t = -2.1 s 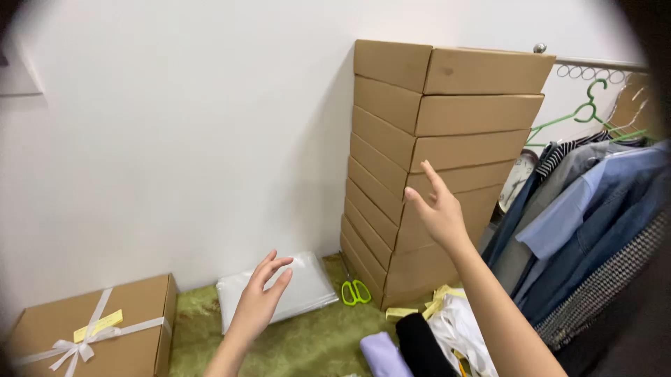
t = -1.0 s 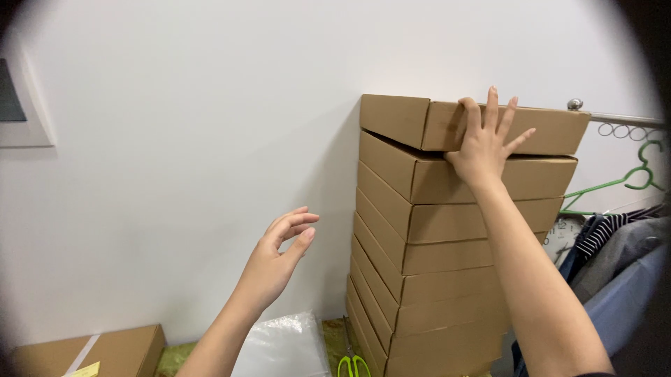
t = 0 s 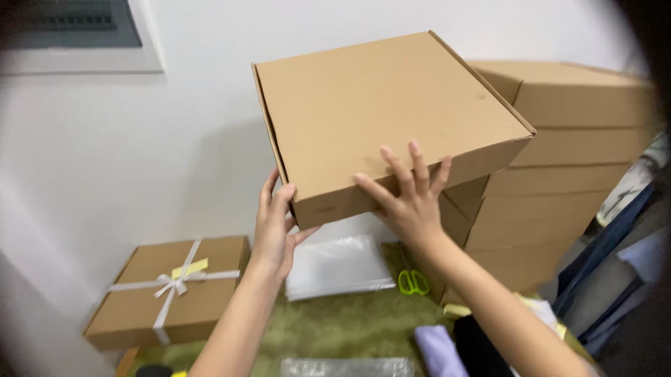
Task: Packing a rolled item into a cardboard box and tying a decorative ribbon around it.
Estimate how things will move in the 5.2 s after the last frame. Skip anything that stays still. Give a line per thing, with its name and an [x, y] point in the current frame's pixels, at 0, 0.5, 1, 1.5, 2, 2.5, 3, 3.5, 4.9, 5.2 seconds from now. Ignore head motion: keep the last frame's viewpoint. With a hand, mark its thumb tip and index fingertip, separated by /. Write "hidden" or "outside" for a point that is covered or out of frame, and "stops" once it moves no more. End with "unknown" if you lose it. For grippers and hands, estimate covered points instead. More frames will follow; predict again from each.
plain brown cardboard box: [383, 120] [334, 264] [346, 304] [353, 316] [346, 290] stops
rolled blue cloth in clear plastic bag: [348, 369] [348, 369] [348, 369] [348, 369] [348, 369] [348, 369] [348, 369] outside outside outside
left hand: [293, 180]/[277, 170] [230, 299]/[233, 297] [269, 321]/[268, 323] [263, 328]/[265, 338] [262, 343]/[265, 343] [258, 355]/[265, 354] outside outside outside outside/[289, 370]
right hand: [370, 203]/[354, 176] [359, 326]/[338, 299] [383, 347]/[363, 336] [369, 290]/[354, 281] [376, 227]/[354, 197] [359, 264]/[362, 235] outside/[443, 361] outside outside outside/[416, 372]

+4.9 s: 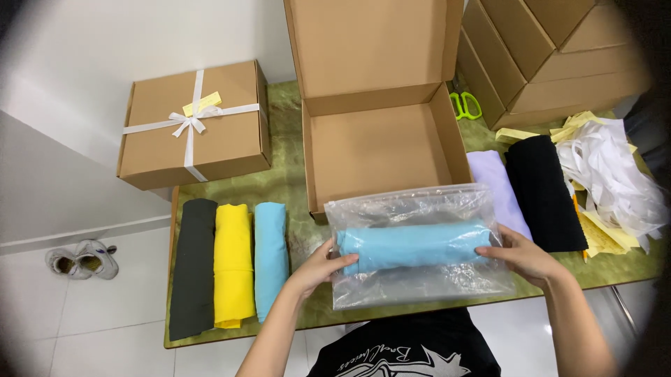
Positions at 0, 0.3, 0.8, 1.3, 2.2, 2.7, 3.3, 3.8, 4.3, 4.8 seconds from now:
plain brown cardboard box: [377, 113] [377, 113] [377, 113] [377, 113] [380, 101] [387, 113] [382, 110] [381, 99] [379, 106] [385, 121]
rolled blue cloth in clear plastic bag: [414, 245] [409, 203] [387, 152] [383, 161] [377, 163] stops
left hand: [358, 257]/[353, 237] [350, 215]/[331, 193] [343, 150]/[323, 139] [342, 158]/[327, 156] [310, 206]/[313, 182] [301, 198]/[295, 188] [299, 198]/[296, 187] [301, 197]/[298, 189] [299, 197]/[295, 190] [291, 188]/[293, 183]
right hand: [478, 250]/[471, 232] [473, 206]/[467, 190] [427, 142]/[442, 131] [437, 117]/[447, 101] [442, 54]/[451, 50] [477, 79]/[470, 74] [466, 60]/[465, 54] outside [489, 0]/[477, 16] [503, 111]/[488, 114]

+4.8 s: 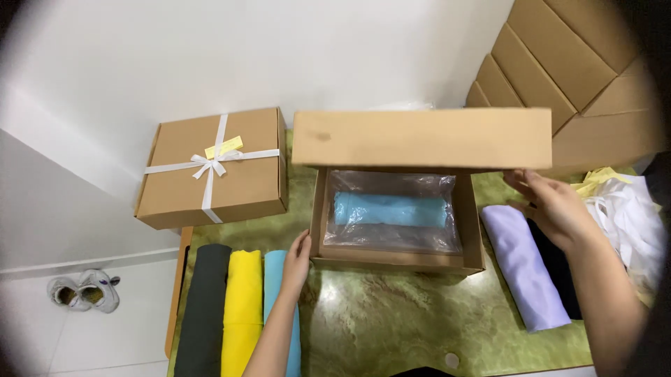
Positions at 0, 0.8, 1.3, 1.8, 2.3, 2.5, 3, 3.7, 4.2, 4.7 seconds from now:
plain brown cardboard box: [404, 173] [413, 220] [403, 212] [403, 221] [410, 212] [418, 203] [430, 197] [423, 210] [419, 221] [438, 256]
left hand: [308, 237]/[309, 231] [297, 239]/[298, 227] [323, 256]/[317, 240] [324, 247]/[316, 237] [325, 234]/[317, 217] [321, 223]/[318, 205] [272, 180]/[296, 169] [256, 193]/[296, 177] [302, 223]/[282, 191] [269, 261]/[294, 228]
right hand: [527, 174]/[510, 174] [532, 277]/[519, 256] [492, 291]/[482, 269] [499, 244]/[478, 240] [500, 224]/[487, 234] [533, 206]/[519, 213] [572, 169]/[547, 158] [588, 183]/[536, 157] [543, 209]/[548, 173] [560, 268]/[584, 222]

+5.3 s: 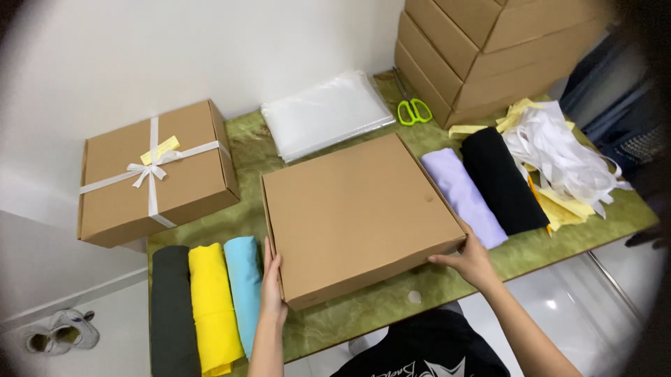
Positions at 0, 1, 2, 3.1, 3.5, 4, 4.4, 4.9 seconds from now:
long white ribbon: hidden hidden [573, 162] [484, 237] outside outside outside outside
left hand: [277, 254]/[265, 239] [460, 223]/[464, 216] [573, 166]/[575, 164] [374, 312]/[349, 295] outside outside outside outside
right hand: [431, 260]/[451, 218] [471, 238]/[478, 216] [594, 190]/[588, 181] [493, 223]/[485, 200] outside/[384, 353] outside [476, 298]/[478, 267] outside

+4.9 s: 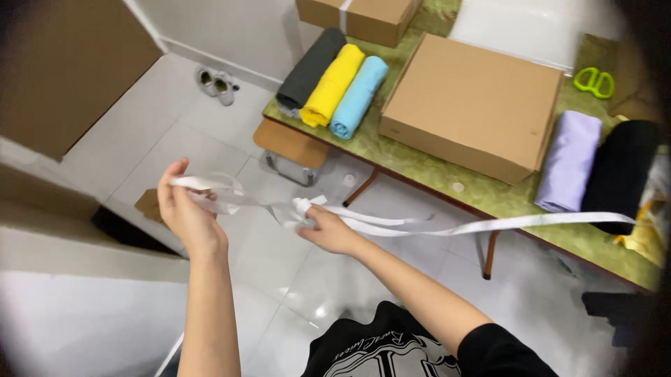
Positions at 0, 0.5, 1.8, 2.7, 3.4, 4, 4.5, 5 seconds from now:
long white ribbon: [299, 209] [227, 281] [300, 195] [339, 197] [337, 202] [331, 212] [333, 208] [352, 198]
left hand: [176, 178]/[180, 165] [216, 230]/[231, 250] [271, 198]/[273, 229] [278, 217]/[268, 225] [248, 215]/[240, 227] [255, 248]/[255, 246] [319, 211]/[321, 225] [308, 211]/[308, 227]
right hand: [298, 233]/[298, 214] [226, 206]/[214, 211] [322, 182]/[319, 205] [400, 180]/[415, 188] [421, 189]/[432, 198] [402, 183]/[406, 186] [342, 202]/[348, 212] [397, 185]/[404, 193]

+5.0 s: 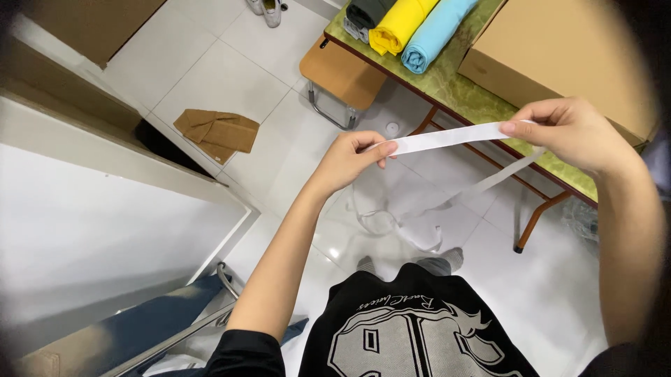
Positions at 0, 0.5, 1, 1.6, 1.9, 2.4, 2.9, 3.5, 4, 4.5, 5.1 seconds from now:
long white ribbon: [446, 137] [483, 137] [497, 159] [661, 70] outside outside outside outside outside [574, 4] [524, 35]
left hand: [394, 144]/[389, 162] [460, 150]/[463, 159] [499, 158]/[502, 155] [512, 104]/[511, 109] [638, 23]/[636, 29] outside outside outside/[611, 5] [583, 2]/[578, 16] [564, 23]/[556, 26] [407, 96]/[404, 102]
right hand: [502, 129]/[507, 141] [512, 129]/[511, 139] [491, 131]/[465, 150] outside outside outside outside outside outside outside outside

